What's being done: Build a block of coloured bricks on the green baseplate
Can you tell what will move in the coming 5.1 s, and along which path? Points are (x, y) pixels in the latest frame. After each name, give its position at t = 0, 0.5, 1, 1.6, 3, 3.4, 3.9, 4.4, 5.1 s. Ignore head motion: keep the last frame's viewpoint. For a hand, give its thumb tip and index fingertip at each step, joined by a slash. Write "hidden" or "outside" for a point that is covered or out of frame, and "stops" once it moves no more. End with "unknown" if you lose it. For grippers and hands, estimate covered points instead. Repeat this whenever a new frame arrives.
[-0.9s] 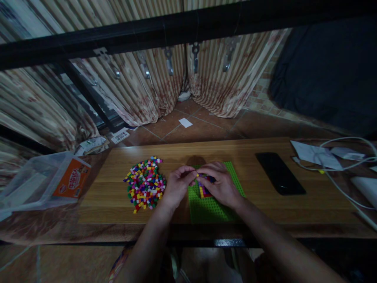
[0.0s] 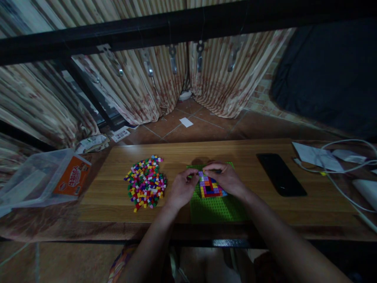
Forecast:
small yellow brick: hidden hidden hidden hidden hidden hidden hidden (179, 175) (199, 178)
left hand: (198, 176)/(201, 173) (199, 178)/(203, 173) (199, 178)/(203, 175) (199, 179)/(203, 174) (155, 185)/(159, 181) (158, 181)/(159, 179) (157, 180)/(158, 178) (179, 179)/(180, 177) (204, 183)/(200, 171)
right hand: (205, 172)/(202, 171) (204, 173)/(202, 173) (203, 175)/(201, 175) (202, 171)/(203, 175) (206, 167)/(205, 173) (208, 163)/(205, 169) (210, 161)/(207, 167) (202, 169)/(199, 168) (201, 180)/(196, 177)

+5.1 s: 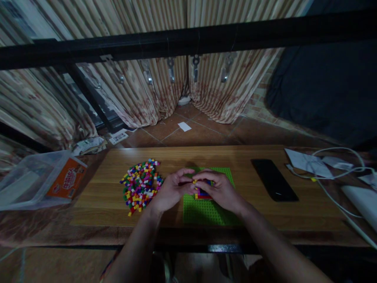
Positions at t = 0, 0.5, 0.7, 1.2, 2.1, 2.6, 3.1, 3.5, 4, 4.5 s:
small yellow brick: (194, 182) (210, 174) (204, 177) hidden hidden hidden (197, 177) stops
left hand: (199, 187)/(196, 175) (195, 180)/(194, 173) (190, 176)/(191, 172) (199, 176)/(198, 172) (200, 175)/(201, 174) (200, 176)/(202, 175) (193, 176)/(196, 172) (161, 191)/(165, 192) (153, 201)/(159, 202) (159, 199)/(162, 200)
right hand: (196, 184)/(191, 181) (210, 177)/(208, 178) (206, 177)/(205, 177) (201, 178)/(201, 177) (201, 176)/(200, 175) (201, 175)/(201, 176) (205, 170)/(204, 173) (208, 169)/(207, 172) (205, 170)/(205, 172) (204, 170)/(204, 173)

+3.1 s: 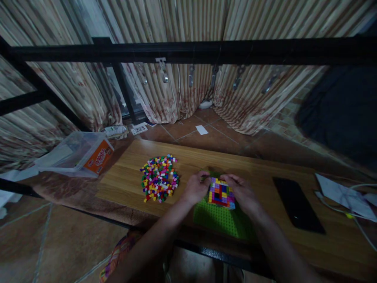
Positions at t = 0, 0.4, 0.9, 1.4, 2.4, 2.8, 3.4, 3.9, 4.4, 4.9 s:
small yellow brick: hidden hidden (172, 194) (176, 193) (206, 183) (218, 179) stops
left hand: (209, 179)/(212, 176) (178, 186)/(181, 187) (167, 193)/(172, 195) (173, 193)/(176, 195) (215, 182)/(217, 180) (210, 185)/(213, 177) (211, 189)/(213, 178) (212, 190)/(213, 179) (212, 190)/(213, 178) (192, 170)/(194, 165)

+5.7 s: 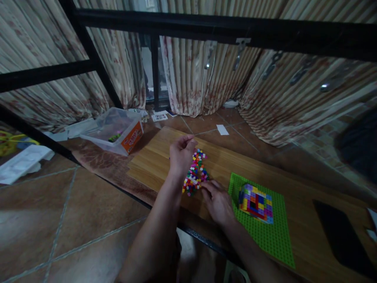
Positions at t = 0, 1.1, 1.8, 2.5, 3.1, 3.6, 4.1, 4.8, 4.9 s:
small yellow brick: hidden hidden (267, 190) (260, 187) stops
left hand: (196, 141)/(195, 138) (178, 133)/(176, 131) (233, 170)/(233, 168) (240, 184)/(242, 187) (235, 188)/(238, 190) (232, 190)/(233, 191) (230, 193)/(232, 193) (215, 157)/(216, 157) (206, 146)/(205, 144)
right hand: (205, 189)/(199, 186) (203, 184)/(199, 183) (271, 191)/(263, 188) (265, 188)/(254, 187) (258, 188)/(254, 185) (259, 189)/(253, 186) (258, 189)/(252, 187) (275, 184)/(266, 183) (268, 188)/(260, 186)

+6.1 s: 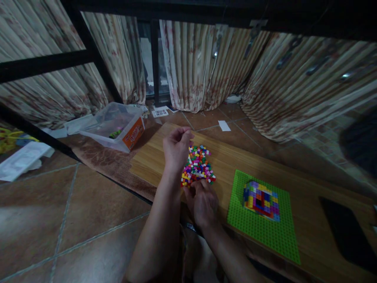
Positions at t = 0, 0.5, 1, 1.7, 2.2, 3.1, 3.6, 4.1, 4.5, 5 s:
small pink brick: hidden (238, 178) (264, 190) (275, 193) (265, 190) (264, 183) (264, 183) (261, 185) (266, 191) (269, 195)
left hand: (190, 131)/(191, 131) (241, 171)/(239, 173) (271, 189)/(264, 193) (252, 181)/(250, 183) (252, 182)/(250, 186) (252, 182)/(251, 186) (253, 183)/(252, 187) (262, 186)/(260, 186) (277, 189)/(267, 190) (277, 192)/(268, 194)
right hand: (187, 187)/(189, 189) (241, 183)/(237, 184) (273, 190)/(265, 191) (279, 192)/(269, 191) (268, 188)/(264, 189) (267, 183)/(260, 183) (267, 183)/(258, 185) (272, 188)/(264, 183) (270, 192)/(265, 189) (272, 195)/(267, 195)

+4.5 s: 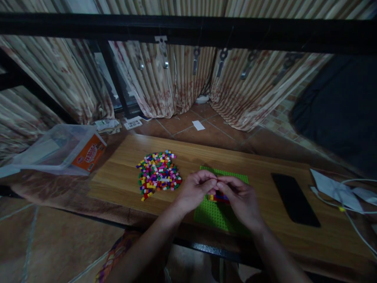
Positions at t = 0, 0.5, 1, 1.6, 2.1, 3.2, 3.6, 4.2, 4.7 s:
small pink brick: (216, 184) (218, 187) hidden hidden hidden (192, 184) (192, 184) (210, 180) (216, 186)
left hand: (220, 181)/(217, 182) (220, 183)/(218, 186) (197, 180)/(200, 184) (191, 181)/(193, 183) (191, 182)/(192, 183) (187, 179)/(189, 180) (189, 184)/(193, 185) (209, 183)/(210, 184) (216, 188)/(216, 189)
right hand: (218, 184)/(216, 182) (220, 187)/(219, 188) (232, 178)/(227, 177) (227, 177)/(221, 176) (228, 175)/(222, 171) (225, 176)/(222, 172) (226, 176)/(223, 171) (217, 183)/(211, 179) (219, 185)/(215, 184)

